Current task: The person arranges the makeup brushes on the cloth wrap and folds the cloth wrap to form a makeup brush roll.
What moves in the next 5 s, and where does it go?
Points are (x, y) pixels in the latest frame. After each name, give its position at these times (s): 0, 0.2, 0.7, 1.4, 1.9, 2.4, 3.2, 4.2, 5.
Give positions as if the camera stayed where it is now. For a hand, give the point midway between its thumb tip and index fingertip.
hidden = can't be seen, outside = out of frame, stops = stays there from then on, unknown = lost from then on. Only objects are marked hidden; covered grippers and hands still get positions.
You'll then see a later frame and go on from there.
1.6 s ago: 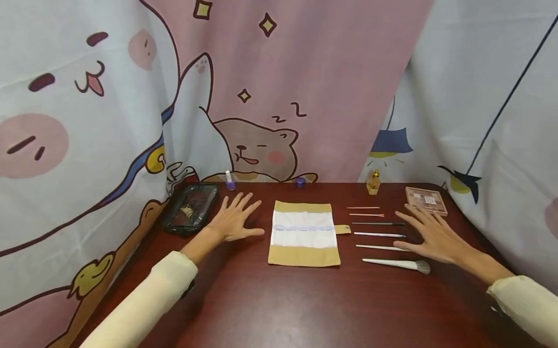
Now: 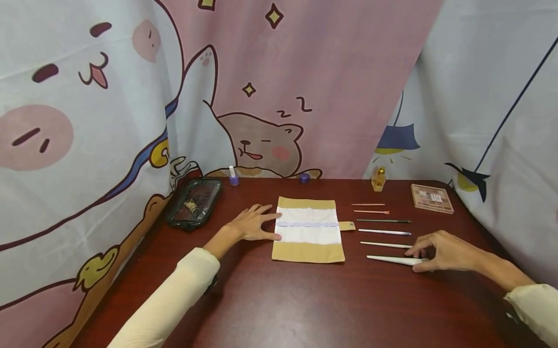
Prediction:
large white powder brush: (401, 260) (401, 260) (399, 250) (371, 236) (341, 219) (322, 212) (294, 203) (285, 206) (284, 226)
right hand: (418, 264) (420, 265) (416, 253) (383, 215) (361, 194) (332, 184) (301, 183) (291, 192) (290, 212)

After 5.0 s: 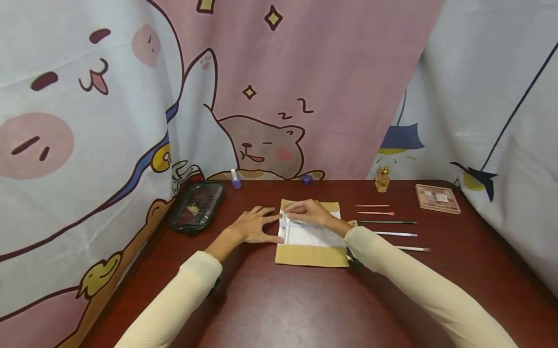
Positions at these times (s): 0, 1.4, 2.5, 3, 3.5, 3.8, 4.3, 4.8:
right hand: (293, 214) (300, 219) (344, 214) (376, 221) (408, 235) (420, 244) (421, 251) (424, 244)

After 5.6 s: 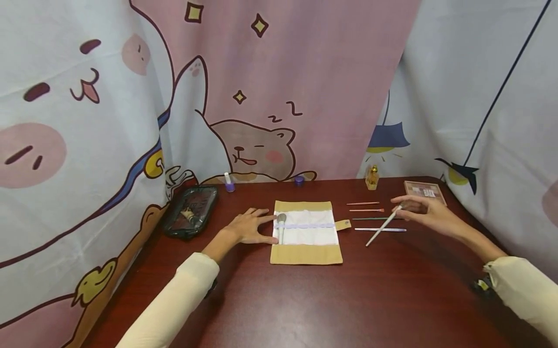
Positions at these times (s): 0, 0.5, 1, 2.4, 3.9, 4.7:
slim white brush with gray bristles: (385, 223) (370, 209) (339, 202) (295, 199) (291, 228) (291, 229)
right hand: (403, 209) (380, 187) (346, 181) (302, 182) (295, 214) (299, 221)

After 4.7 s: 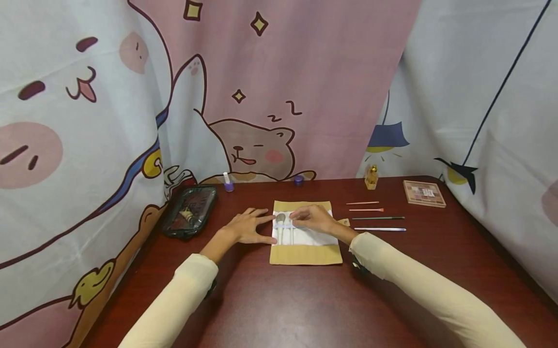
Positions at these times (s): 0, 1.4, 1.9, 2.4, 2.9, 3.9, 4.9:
thin lavender makeup brush: (380, 229) (380, 229) (380, 229) (380, 229) (380, 229) (384, 230) (382, 211)
right hand: (298, 221) (336, 210) (362, 208) (389, 214) (403, 223) (404, 228) (391, 193)

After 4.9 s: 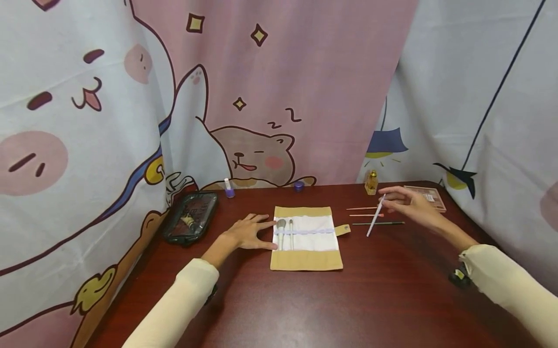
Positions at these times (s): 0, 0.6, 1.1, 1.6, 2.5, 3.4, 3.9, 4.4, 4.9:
thin lavender makeup brush: (376, 215) (355, 209) (336, 207) (313, 208) (302, 216) (304, 232) stops
right hand: (390, 198) (361, 188) (340, 186) (319, 187) (307, 197) (308, 216) (308, 224) (310, 229) (322, 220)

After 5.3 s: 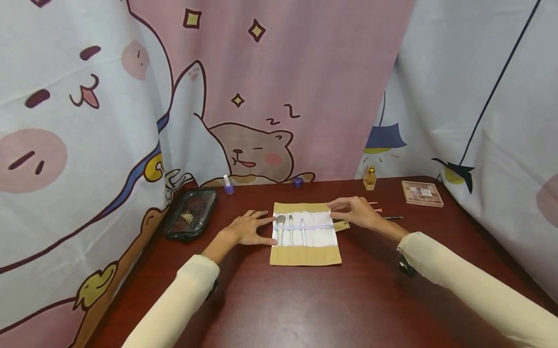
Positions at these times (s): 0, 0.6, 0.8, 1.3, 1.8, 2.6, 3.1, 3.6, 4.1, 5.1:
thin dark green makeup brush: (392, 217) (392, 217) (392, 217) (392, 217) (392, 217) (378, 216) (377, 208) (369, 203) (341, 199) (310, 203)
right hand: (336, 211) (360, 208) (369, 208) (389, 211) (402, 216) (403, 213) (401, 192) (384, 179) (352, 175) (319, 182)

